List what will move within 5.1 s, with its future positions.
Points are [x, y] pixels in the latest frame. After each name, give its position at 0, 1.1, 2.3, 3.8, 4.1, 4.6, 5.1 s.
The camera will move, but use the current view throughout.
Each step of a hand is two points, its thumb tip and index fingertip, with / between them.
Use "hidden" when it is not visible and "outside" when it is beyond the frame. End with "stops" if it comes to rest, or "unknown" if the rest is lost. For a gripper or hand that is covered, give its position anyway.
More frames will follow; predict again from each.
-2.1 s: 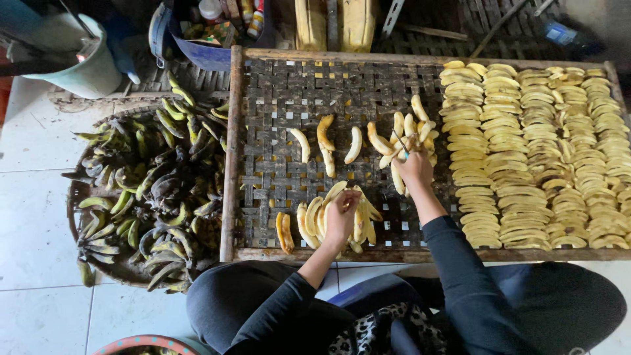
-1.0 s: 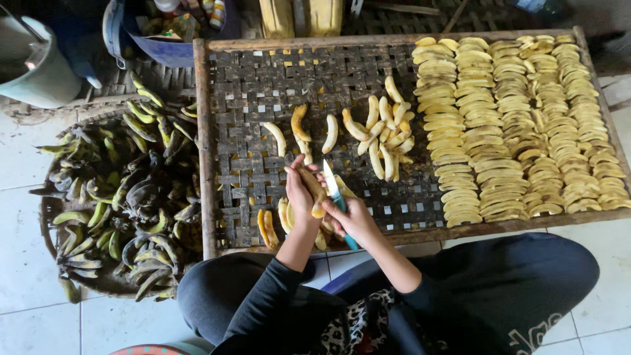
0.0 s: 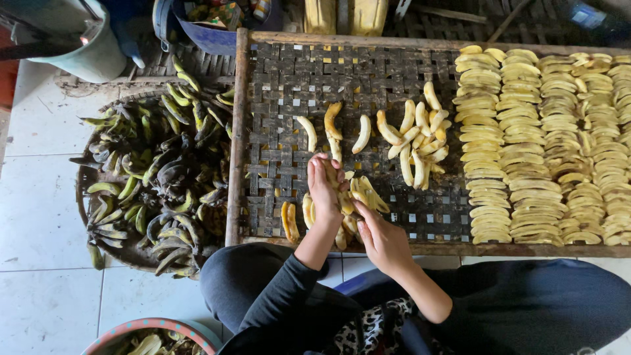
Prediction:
knife with teal handle: hidden hidden [428, 171] [355, 216] [367, 202] [384, 180] [400, 162]
peeled banana with orange patches: [337, 187] [352, 201] hidden [294, 217] stops
peeled banana: [418, 170] [418, 170] [419, 163] [351, 198] [355, 205] [363, 211] [354, 186]
left hand: [315, 159]/[326, 159] [343, 177]/[352, 177] [313, 190]/[300, 179] [334, 175]/[343, 178] [344, 181]/[354, 184] [356, 191]/[366, 189] [346, 186]/[351, 177]
right hand: [360, 223]/[358, 201] [363, 204]/[361, 186] [409, 165]/[429, 160] [364, 226]/[362, 205] [367, 222]/[364, 199] [372, 209]/[369, 191] [391, 162]/[408, 155]

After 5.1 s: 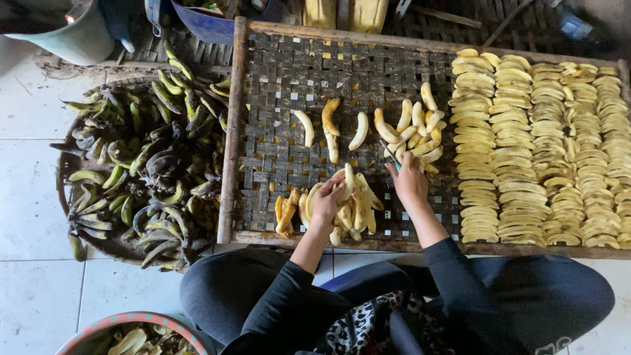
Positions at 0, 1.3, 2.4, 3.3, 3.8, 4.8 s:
knife with teal handle: [394, 161] [349, 222] hidden [448, 147] [393, 176] hidden
peeled banana: [400, 158] [327, 190] [356, 215] [351, 186] hidden hidden
peeled banana: [430, 156] [430, 156] [430, 156] [428, 155] [365, 186] [342, 196]
left hand: [341, 183]/[345, 174] [308, 169]/[317, 169] [348, 192]/[358, 189] [362, 189]/[363, 176] [340, 164]/[359, 153] [326, 170]/[335, 173]
right hand: [386, 161]/[403, 154] [357, 232]/[353, 210] [363, 209]/[361, 191] [426, 141]/[436, 152] [369, 179]/[376, 175] [360, 221]/[356, 199]

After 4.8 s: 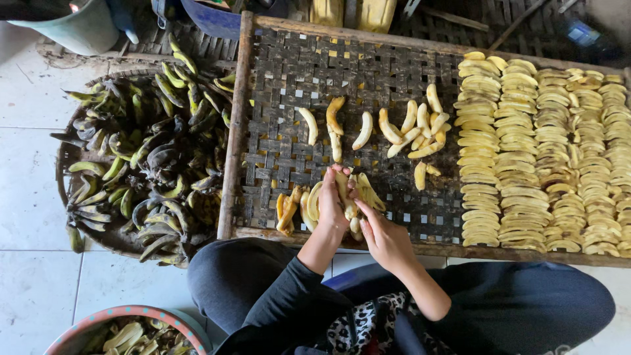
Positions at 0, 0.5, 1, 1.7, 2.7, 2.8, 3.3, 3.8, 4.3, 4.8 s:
knife with teal handle: hidden hidden [403, 204] [434, 237] [448, 216] [450, 214] [444, 217] [454, 218] [461, 175] [467, 164]
peeled banana: [345, 194] [357, 204] [380, 223] [425, 247] [423, 212] [428, 207] [440, 226] [439, 236] stops
small peeled banana pieces: [422, 175] [422, 175] [422, 175] [422, 175] [422, 175] [422, 175] [422, 175] [422, 175] [417, 162] [299, 131]
left hand: [329, 169]/[338, 171] [349, 181]/[358, 183] [368, 197]/[385, 190] [415, 212]/[440, 227] [425, 206]/[421, 201] [431, 201]/[425, 193] [429, 213]/[424, 203] [423, 187]/[419, 175] [423, 170]/[432, 157] [310, 126]/[289, 109]
right hand: [362, 221]/[359, 198] [374, 212]/[369, 189] [407, 210]/[412, 188] [430, 246]/[423, 232] [433, 226]/[430, 219] [436, 225]/[431, 214] [438, 225]/[434, 215] [443, 226]/[437, 214] [451, 175]/[454, 168] [434, 148]/[427, 139]

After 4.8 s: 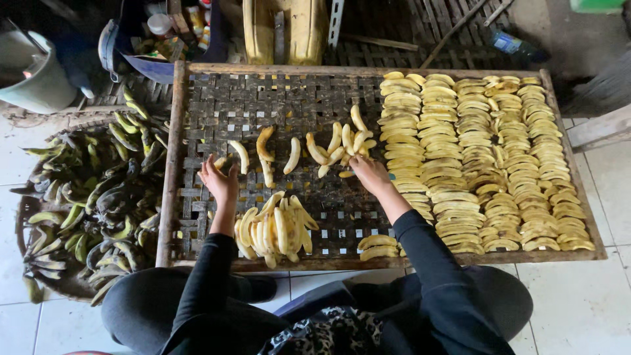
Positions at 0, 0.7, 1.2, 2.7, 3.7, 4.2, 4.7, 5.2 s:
knife with teal handle: [389, 177] [379, 209] [382, 219] hidden [368, 231] [382, 223] [382, 216] [387, 214]
peeled banana: [352, 172] [354, 204] [348, 208] [356, 215] [349, 235] [344, 236] [352, 243] [371, 224]
left hand: [234, 157]/[208, 145] [332, 173]/[350, 162] [323, 196]/[330, 175] [343, 189]/[353, 190] [346, 205]/[364, 212] [340, 225]/[340, 219] [344, 215]/[339, 211] [357, 218]/[364, 212]
right hand: [357, 165]/[351, 157] [363, 213]/[362, 206] [371, 223]/[367, 224] [368, 222]/[363, 201] [363, 241]/[356, 223] [373, 230]/[372, 227] [369, 222]/[373, 218] [376, 218]/[377, 212]

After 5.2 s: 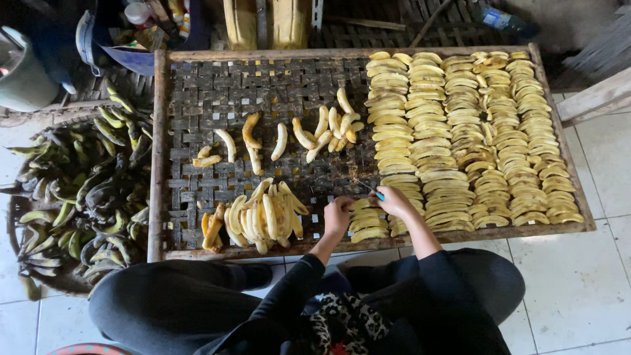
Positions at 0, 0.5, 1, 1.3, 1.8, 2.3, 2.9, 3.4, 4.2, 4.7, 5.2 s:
knife with teal handle: [377, 194] [366, 137] [364, 128] [351, 183] hidden hidden hidden [364, 195] [366, 182] [374, 173] [368, 140]
peeled banana: [350, 135] [349, 132] [346, 129] [329, 173] [327, 186] [338, 206] [356, 205] [345, 202] [328, 196] [359, 183] [363, 191]
left hand: [347, 199]/[354, 194] [341, 198]/[344, 190] [322, 169]/[323, 164] [307, 157]/[315, 142] [303, 165]/[318, 159] [316, 174]/[329, 176] [347, 178]/[365, 170] [346, 176]/[357, 174] [320, 177]/[328, 177] [349, 178]/[349, 175] [337, 178]/[339, 173]
right hand: [366, 198]/[367, 193] [348, 133]/[358, 129] [343, 121]/[342, 125] [340, 179]/[340, 187] [351, 228]/[344, 202] [352, 225]/[348, 199] [367, 197]/[367, 176] [356, 207]/[346, 187] [352, 189]/[357, 181] [360, 179]/[363, 173] [348, 136]/[358, 151]

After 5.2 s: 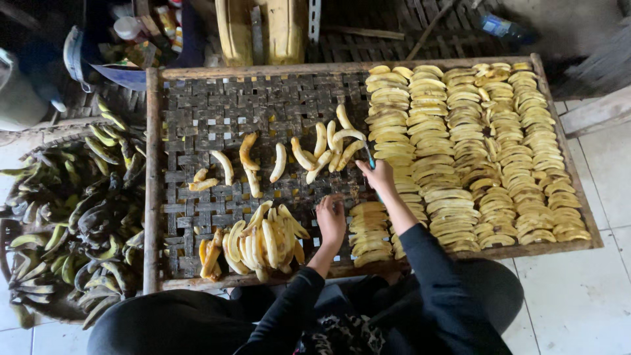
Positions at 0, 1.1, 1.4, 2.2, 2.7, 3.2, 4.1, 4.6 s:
knife with teal handle: [371, 161] [359, 213] [341, 246] [366, 214] [379, 197] [349, 194] [364, 180] [363, 178]
peeled banana: [349, 154] [328, 194] [315, 196] [351, 216] [342, 207] [336, 201] [324, 181] [349, 182]
left hand: [339, 200]/[341, 195] [300, 180]/[317, 168] [281, 182]/[296, 173] [327, 191]/[342, 195] [327, 183]/[351, 178] [340, 174]/[348, 175] [329, 181]/[330, 182] [336, 177]/[333, 175]
right hand: [350, 157]/[361, 172] [342, 214]/[346, 200] [350, 252]/[337, 228] [367, 240]/[359, 216] [369, 198]/[370, 171] [345, 203]/[337, 188] [344, 191]/[347, 187] [348, 185]/[354, 187]

